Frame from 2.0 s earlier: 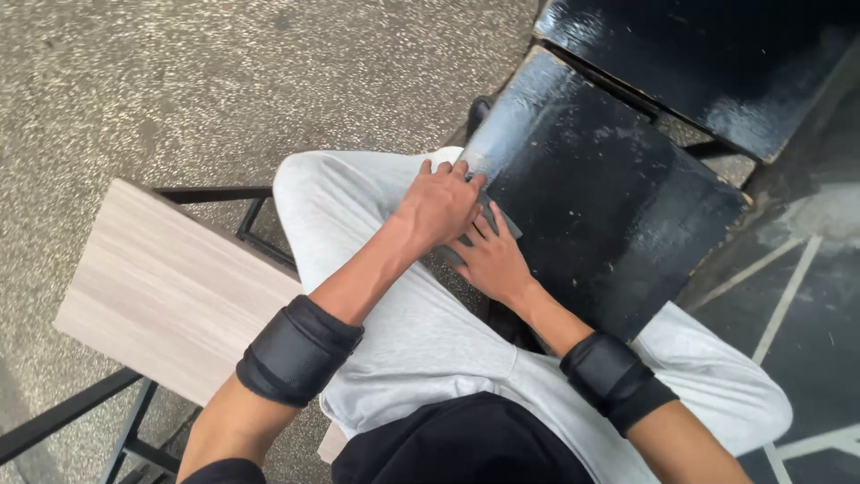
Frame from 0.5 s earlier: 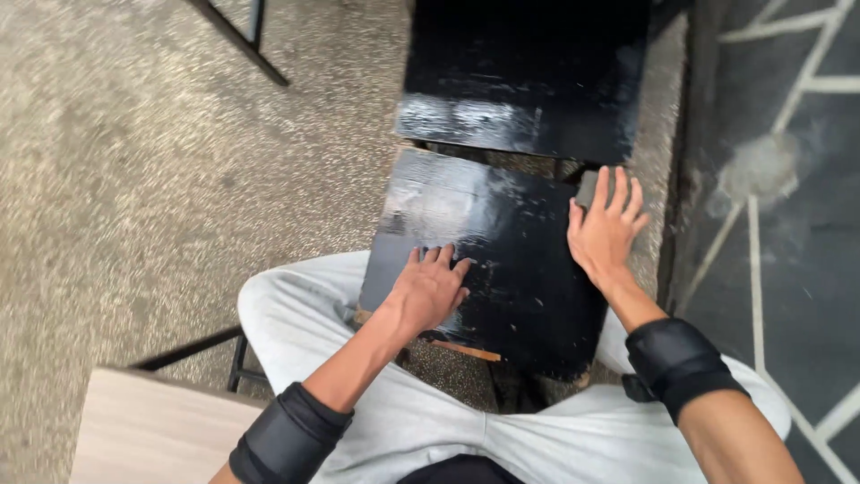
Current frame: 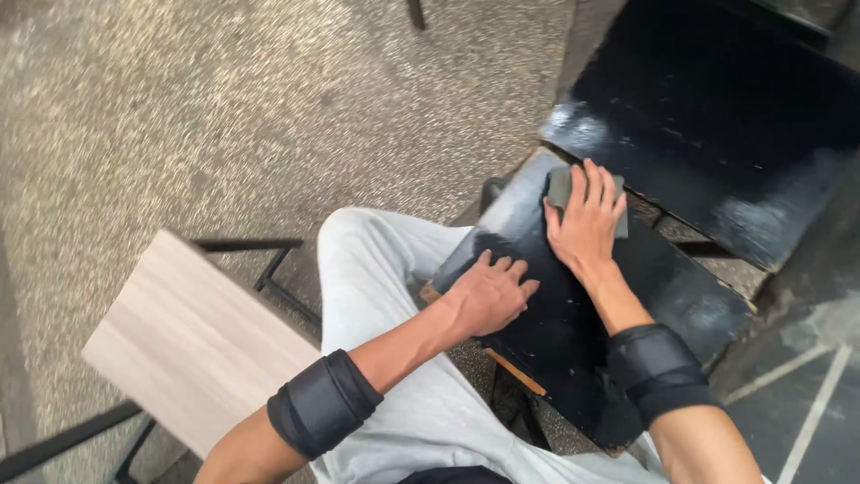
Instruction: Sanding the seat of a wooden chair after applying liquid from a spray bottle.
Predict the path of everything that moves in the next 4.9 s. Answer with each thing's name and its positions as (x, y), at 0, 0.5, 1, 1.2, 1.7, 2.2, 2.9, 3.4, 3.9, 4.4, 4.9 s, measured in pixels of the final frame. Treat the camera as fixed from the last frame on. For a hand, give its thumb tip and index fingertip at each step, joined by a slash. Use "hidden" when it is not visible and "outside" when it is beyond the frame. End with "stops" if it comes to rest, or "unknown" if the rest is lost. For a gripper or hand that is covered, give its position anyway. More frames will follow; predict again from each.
gray sandpaper: (586, 202) (470, 214) (447, 249) (472, 238) (568, 262) (548, 252) (569, 181) (590, 225) (563, 311) (635, 238) (637, 248)
left hand: (518, 310)/(529, 286) (403, 245)/(415, 222) (398, 249)/(411, 219) (411, 245)/(427, 216) (522, 274)/(542, 244) (545, 242)/(545, 232) (610, 219)/(628, 187) (626, 276)/(640, 242) (607, 363)/(607, 341) (688, 271)/(684, 260) (671, 290)/(677, 267)
right hand: (551, 204)/(582, 170) (441, 238)/(437, 203) (434, 281)/(416, 239) (456, 268)/(441, 225) (583, 287)/(579, 245) (558, 248)/(563, 232) (528, 195)/(548, 185) (559, 199)/(585, 187) (602, 276)/(628, 268) (584, 296)/(612, 289) (594, 321)/(627, 315)

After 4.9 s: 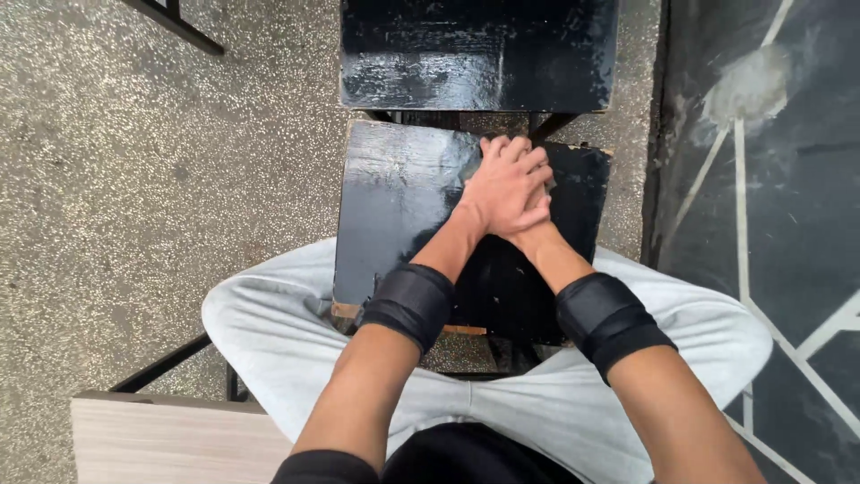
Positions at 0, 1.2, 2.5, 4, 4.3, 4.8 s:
gray sandpaper: (505, 177) (583, 173) (488, 167) (416, 186) (402, 142) (429, 233)
left hand: (546, 207)/(542, 180) (617, 192)/(619, 171) (508, 195)/(503, 171) (422, 207)/(415, 187) (420, 161)/(410, 143) (468, 261)/(456, 232)
right hand: (514, 261)/(540, 237) (545, 279)/(576, 255) (477, 264)/(501, 227) (442, 272)/(453, 223) (439, 270)/(450, 218) (440, 271)/(457, 215)

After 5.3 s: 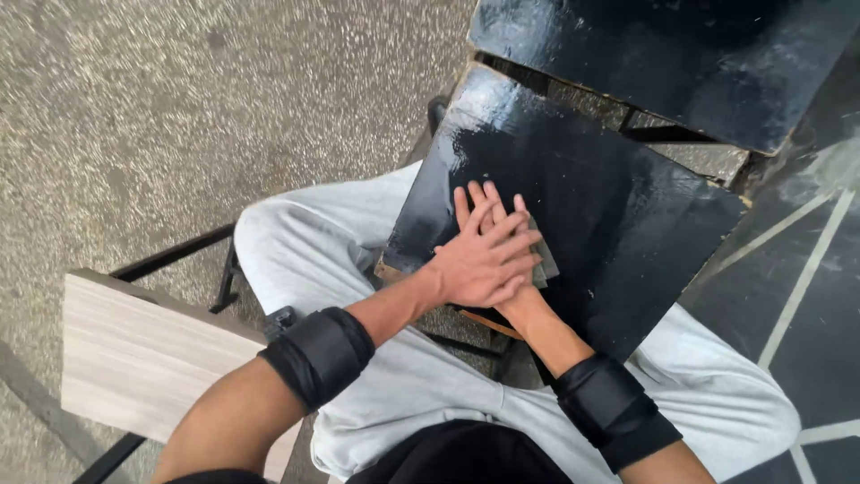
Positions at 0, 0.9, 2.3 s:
gray sandpaper: (516, 253) (528, 184) (617, 233)
left hand: (520, 285)/(531, 262) (555, 210)/(557, 180) (652, 231)/(649, 218)
right hand: (468, 176)/(524, 105) (449, 189)/(499, 104) (548, 233)/(576, 163)

